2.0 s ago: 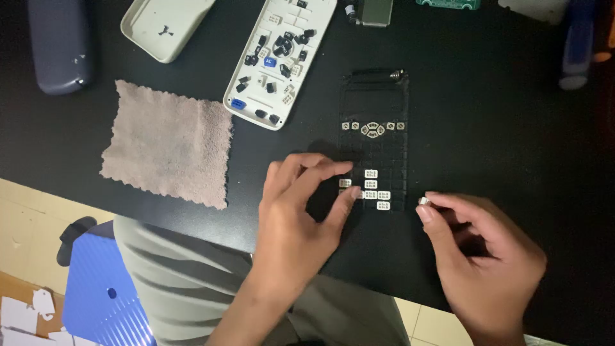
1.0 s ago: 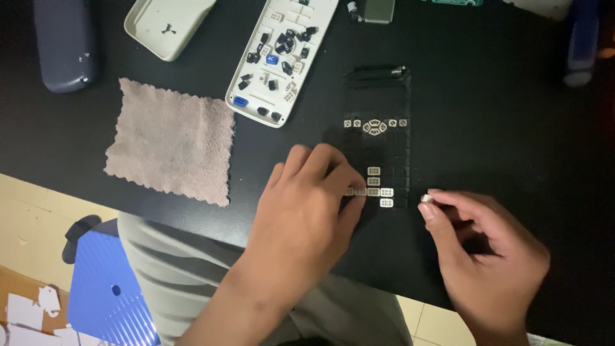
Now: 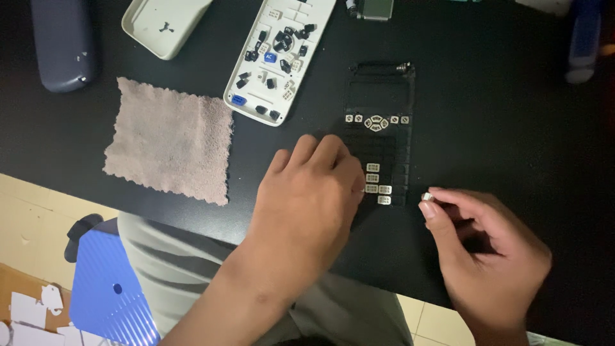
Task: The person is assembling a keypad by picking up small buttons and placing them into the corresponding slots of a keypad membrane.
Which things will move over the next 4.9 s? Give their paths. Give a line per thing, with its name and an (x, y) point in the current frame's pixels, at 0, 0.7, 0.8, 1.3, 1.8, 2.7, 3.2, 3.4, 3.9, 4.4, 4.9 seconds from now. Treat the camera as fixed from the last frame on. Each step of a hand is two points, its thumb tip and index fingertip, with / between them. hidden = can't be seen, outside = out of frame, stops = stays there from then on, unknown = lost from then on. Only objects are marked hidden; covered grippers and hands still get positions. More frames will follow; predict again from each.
small white button: (427, 196) (426, 196) (426, 195) (426, 196) (427, 196) (427, 197) (409, 214) (408, 213) (409, 211) (415, 205) (467, 190)
small white button: (384, 200) (384, 200) (384, 200) (384, 200) (384, 200) (384, 200) hidden hidden hidden (350, 205) (386, 202)
left hand: (350, 178)/(345, 185) (329, 200)/(348, 179) (327, 198)/(347, 178) (352, 180)/(353, 182) (338, 162)/(352, 168) (390, 209)/(371, 196) (392, 203)/(373, 209) (373, 195)/(371, 210) (370, 193)/(368, 215) (341, 211)/(358, 210) (367, 215)/(383, 200)
right hand: (427, 201)/(428, 192) (428, 201)/(433, 191) (427, 201)/(432, 190) (428, 202)/(432, 192) (423, 205)/(429, 190) (425, 202)/(429, 191) (412, 211)/(409, 208) (412, 211)/(410, 207) (413, 208)/(412, 204) (412, 208)/(418, 200) (464, 194)/(472, 183)

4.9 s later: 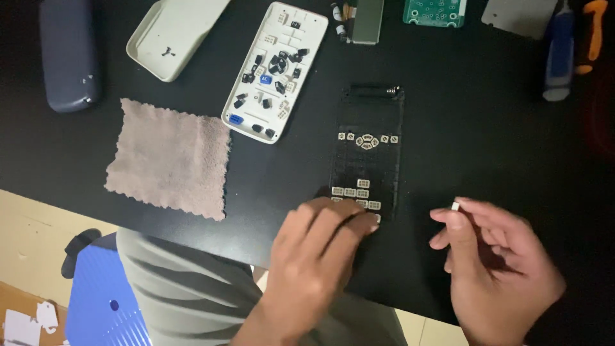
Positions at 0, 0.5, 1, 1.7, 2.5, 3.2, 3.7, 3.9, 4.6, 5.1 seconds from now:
small white button: (455, 206) (451, 207) (449, 208) (447, 208) (444, 207) (443, 207) (434, 206) (414, 217) (413, 230) (441, 219)
small white button: (377, 218) (363, 211) (337, 225) hidden hidden hidden (388, 211) (389, 213) (392, 218) (384, 216)
left hand: (358, 232)/(374, 217) (353, 215)/(358, 210) (326, 227)/(332, 224) (382, 223)/(389, 215) (384, 230)/(387, 216) (381, 235)/(391, 217) (385, 221)/(377, 211) (388, 219)/(380, 217) (389, 220)/(390, 221) (364, 220)/(367, 216)
right hand: (453, 210)/(461, 199) (445, 210)/(455, 199) (443, 209)/(454, 201) (441, 213)/(448, 203) (440, 212)/(450, 201) (443, 211)/(451, 202) (431, 212)/(441, 202) (412, 224)/(416, 215) (412, 232)/(412, 224) (437, 223)/(445, 217)

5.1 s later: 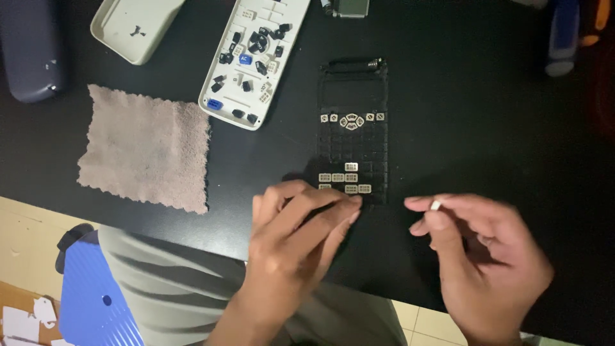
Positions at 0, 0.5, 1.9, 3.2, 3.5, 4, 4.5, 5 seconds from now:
small white button: (435, 205) (437, 201) (502, 225) (367, 203) (428, 181) stops
small white button: (238, 79) (238, 79) (238, 79) (238, 79) (238, 79) (281, 133) (331, 197) (392, 275)
left hand: (353, 208)/(355, 204) (345, 220)/(366, 201) (357, 214)/(348, 208) (214, 322)/(227, 305) (203, 215)/(198, 202) (235, 87)/(242, 71) (242, 87)/(242, 61) (359, 288)/(382, 283)
right hand: (431, 209)/(440, 202) (436, 206)/(445, 198) (511, 232)/(495, 218) (376, 211)/(379, 197) (429, 184)/(432, 176) (429, 182)/(431, 164) (437, 182)/(441, 163) (403, 261)/(392, 244)

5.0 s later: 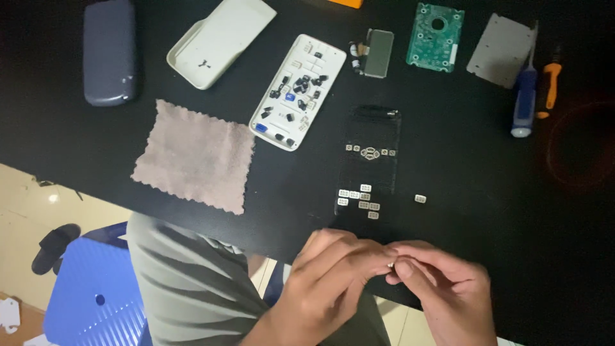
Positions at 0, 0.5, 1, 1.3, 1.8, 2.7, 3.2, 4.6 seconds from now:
small white button: (391, 264) (389, 194) (370, 185) (368, 184) (374, 181) stops
left hand: (374, 260)/(391, 256) (323, 225)/(321, 218) (317, 220)/(316, 217) (314, 218)/(313, 214) (292, 127)/(289, 113) (296, 121)/(300, 97) (292, 121)/(298, 100) (319, 141)/(318, 129)
right hand: (396, 261)/(388, 249) (388, 199)/(396, 188) (369, 184)/(370, 176) (378, 179)/(374, 177) (412, 192)/(411, 185) (412, 191)/(412, 183) (411, 190)/(412, 185) (413, 196)/(415, 192)

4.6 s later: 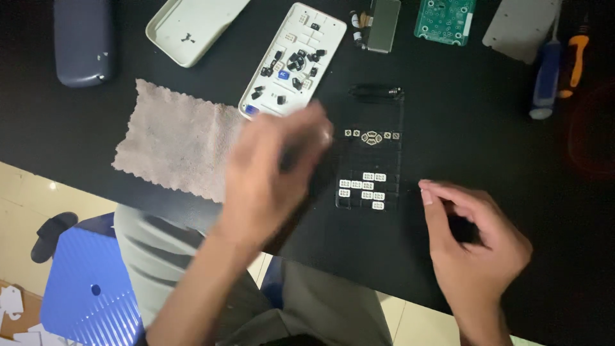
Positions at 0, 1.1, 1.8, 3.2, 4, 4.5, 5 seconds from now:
small white button: hidden (398, 230) (410, 217) (366, 200) stops
small white button: hidden (315, 206) (309, 203) (309, 204) (311, 206) (366, 230) (374, 238)
left hand: (319, 133)/(317, 119) (316, 213)/(295, 193) (313, 208)/(290, 189) (312, 210)/(292, 191) (316, 214)/(295, 194) (360, 237)/(345, 212) (361, 248)/(358, 237)
right hand: (423, 193)/(425, 189) (406, 236)/(397, 222) (419, 223)/(409, 211) (359, 200)/(364, 200) (359, 206)/(372, 202) (373, 234)/(374, 226) (372, 234)/(379, 232)

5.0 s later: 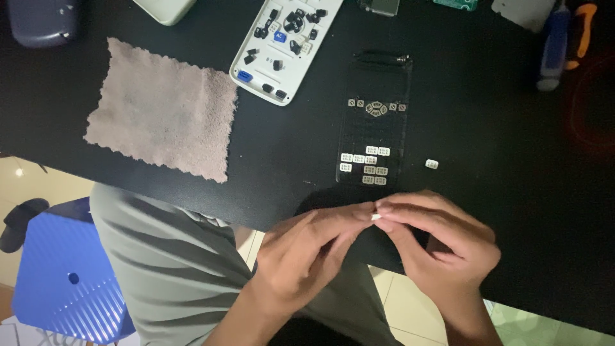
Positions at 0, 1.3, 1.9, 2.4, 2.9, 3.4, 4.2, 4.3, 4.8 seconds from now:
small white button: (376, 217) (382, 231) (389, 158) (380, 159) stops
small white button: hidden hidden hidden hidden hidden hidden hidden (318, 68) (381, 229)
left hand: (364, 227)/(363, 215) (367, 227)/(377, 213) (306, 189)/(278, 140) (313, 194)/(299, 153) (307, 170)/(300, 143) (238, 16)/outside (279, 34)/(285, 7) (314, 79)/(315, 51) (380, 232)/(383, 229)
right hand: (372, 213)/(381, 211) (386, 239)/(395, 206) (405, 160)/(390, 160) (393, 156)/(380, 157) (397, 158)/(391, 155) (418, 156)/(414, 152) (423, 158)/(417, 158) (419, 160)/(415, 157) (391, 240)/(383, 224)

